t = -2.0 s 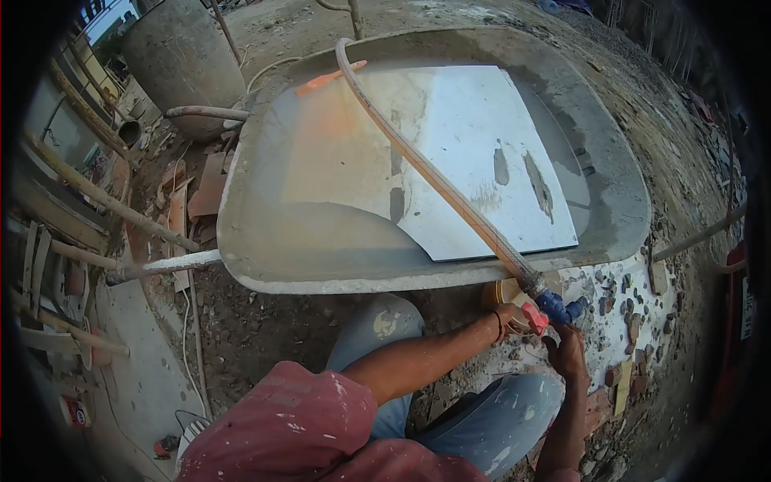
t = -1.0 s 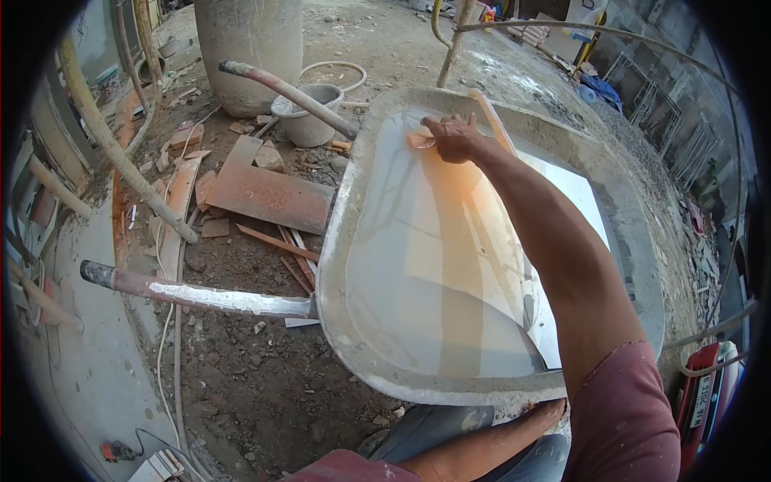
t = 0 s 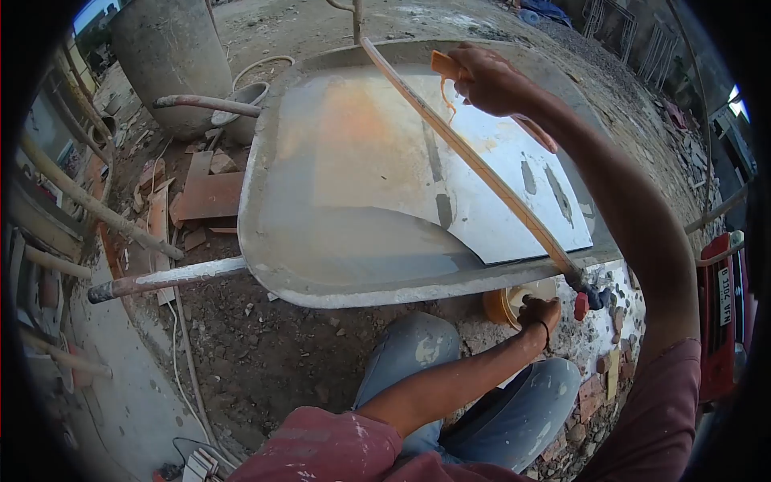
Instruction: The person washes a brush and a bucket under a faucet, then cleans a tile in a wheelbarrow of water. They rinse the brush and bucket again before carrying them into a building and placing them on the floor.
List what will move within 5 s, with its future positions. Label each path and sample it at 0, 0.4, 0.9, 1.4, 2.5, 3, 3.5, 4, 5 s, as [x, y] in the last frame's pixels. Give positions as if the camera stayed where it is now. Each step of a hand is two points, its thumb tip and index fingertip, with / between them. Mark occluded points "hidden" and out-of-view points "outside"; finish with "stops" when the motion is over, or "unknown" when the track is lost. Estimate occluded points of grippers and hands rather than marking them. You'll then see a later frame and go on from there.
orange-stained paintbrush: [464, 75] [372, 120] [649, 190] [561, 307] [512, 296] [521, 294] [528, 296] [526, 293] [528, 283]
small orange and white bucket with yellow handle: [516, 304] [507, 308] [527, 307] [510, 295] [270, 351] [299, 359] stops
left hand: [552, 298]/[530, 299] [564, 296]/[557, 300] [532, 295]/[501, 296] [499, 307]/[491, 304] [274, 387]/[273, 383] [553, 344]/[548, 321] [544, 307]/[545, 316] [537, 294]/[538, 305] [527, 297]/[527, 306]
right hand: [456, 78]/[448, 61] [339, 125]/[327, 117] [658, 115]/[652, 108] [580, 292]/[572, 292] [525, 281]/[522, 276] [540, 271]/[535, 268] [538, 279]/[534, 280] [537, 273]/[531, 272] [523, 282]/[524, 279]

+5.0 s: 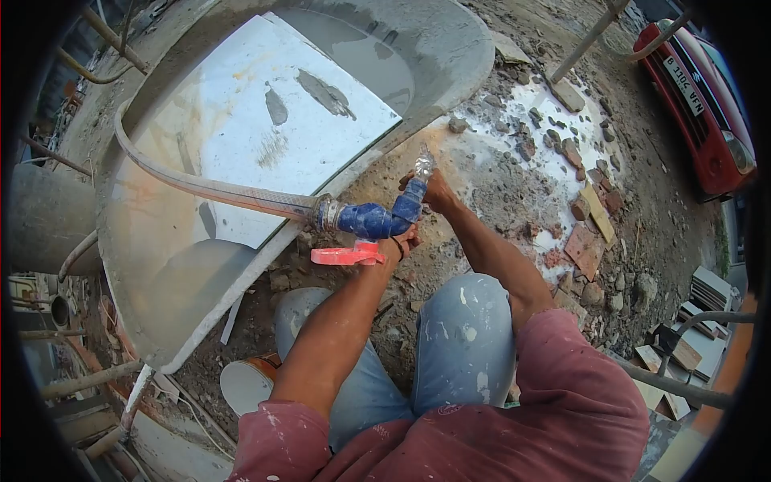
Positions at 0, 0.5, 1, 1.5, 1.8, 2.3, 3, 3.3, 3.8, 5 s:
left hand: [409, 208]/[417, 217] [408, 202]/[414, 214] [412, 214]/[416, 226] [416, 202]/[410, 199] [420, 209]/[423, 212] [411, 206]/[406, 207] [421, 211]/[421, 212] [422, 216]/[423, 219] [420, 213]/[421, 217] [414, 210]/[415, 220]
right hand: [410, 186]/[411, 183] [443, 170]/[429, 184] [407, 197]/[403, 188] [413, 176]/[402, 180] [417, 185]/[412, 184] [415, 184]/[414, 184] [411, 188]/[408, 188] [409, 184]/[407, 181] [410, 174]/[408, 175] [402, 195]/[410, 193]

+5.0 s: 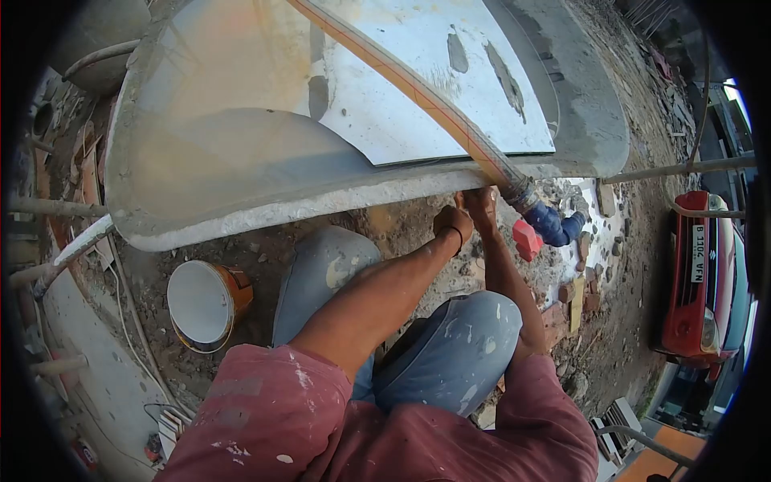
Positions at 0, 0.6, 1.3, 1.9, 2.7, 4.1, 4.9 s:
orange-stained paintbrush: [460, 200] [472, 201] [482, 200] [490, 200] [474, 189] hidden hidden
left hand: [463, 212]/[456, 219] [472, 212]/[477, 213] [461, 225]/[453, 216] [474, 222]/[476, 206] [486, 219]/[476, 221] [467, 208]/[459, 194] [477, 218]/[479, 227]
right hand: [462, 193]/[466, 195] [465, 190]/[469, 189] [467, 194]/[463, 197] [491, 188]/[493, 180] [484, 179]/[477, 178] [467, 191]/[468, 187] [493, 189]/[488, 184]

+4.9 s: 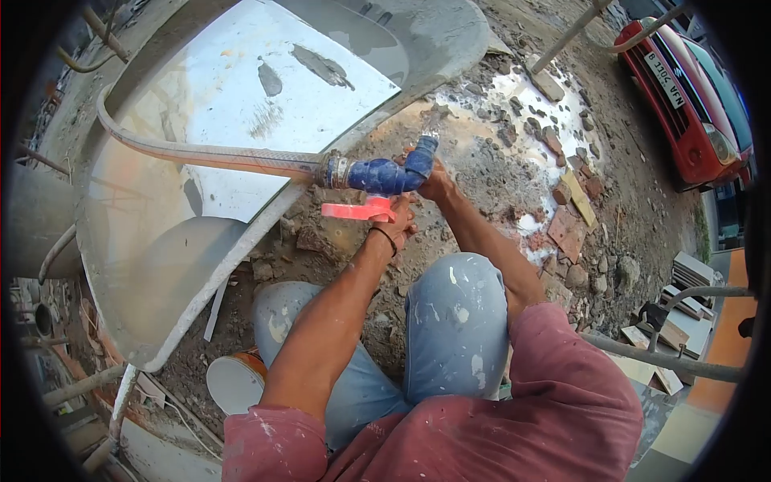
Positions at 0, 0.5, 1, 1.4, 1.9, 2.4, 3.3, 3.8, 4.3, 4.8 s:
orange-stained paintbrush: hidden [390, 171] [503, 71] [463, 145] [448, 144] [401, 203] [240, 399] [236, 397] [250, 383] hidden
left hand: [406, 194]/[415, 199] [399, 186]/[403, 195] [402, 155]/[410, 163] [390, 153]/[404, 158] [386, 157]/[397, 162] [383, 194]/[391, 195] [212, 410]/[210, 410] [240, 413]/[236, 411] [239, 424]/[232, 437] [251, 426]/[259, 424]
right hand: [407, 157]/[402, 155] [403, 155]/[406, 167] [499, 87]/[505, 89] [464, 162]/[468, 153] [451, 167]/[457, 168] [394, 199]/[383, 212] [416, 209]/[412, 215] [385, 173]/[378, 178] [429, 176]/[423, 180] [403, 150]/[399, 150]

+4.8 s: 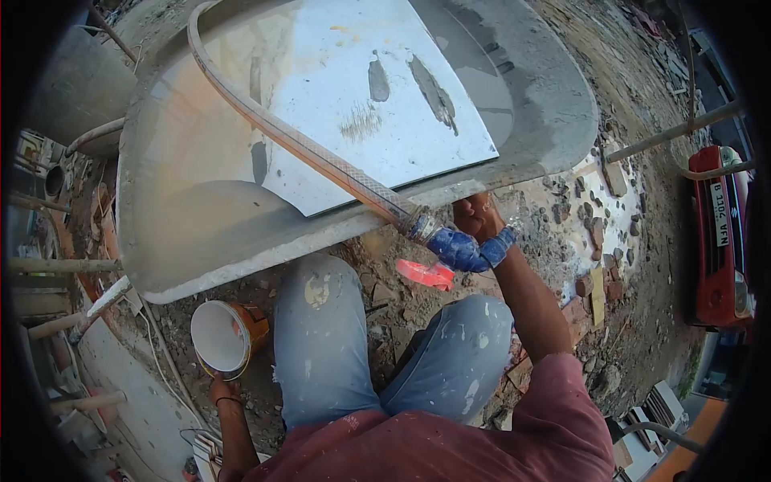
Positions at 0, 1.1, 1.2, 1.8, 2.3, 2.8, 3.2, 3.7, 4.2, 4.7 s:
small orange and white bucket with yellow handle: [227, 336] outside outside hidden hidden hidden hidden hidden hidden hidden
left hand: [215, 370]/[223, 371] outside outside unknown
right hand: [467, 191]/[464, 189] [525, 228]/[509, 250] [505, 268]/[507, 283] [324, 398]/[354, 356] [195, 424]/[206, 414] [90, 441]/[95, 441] unknown

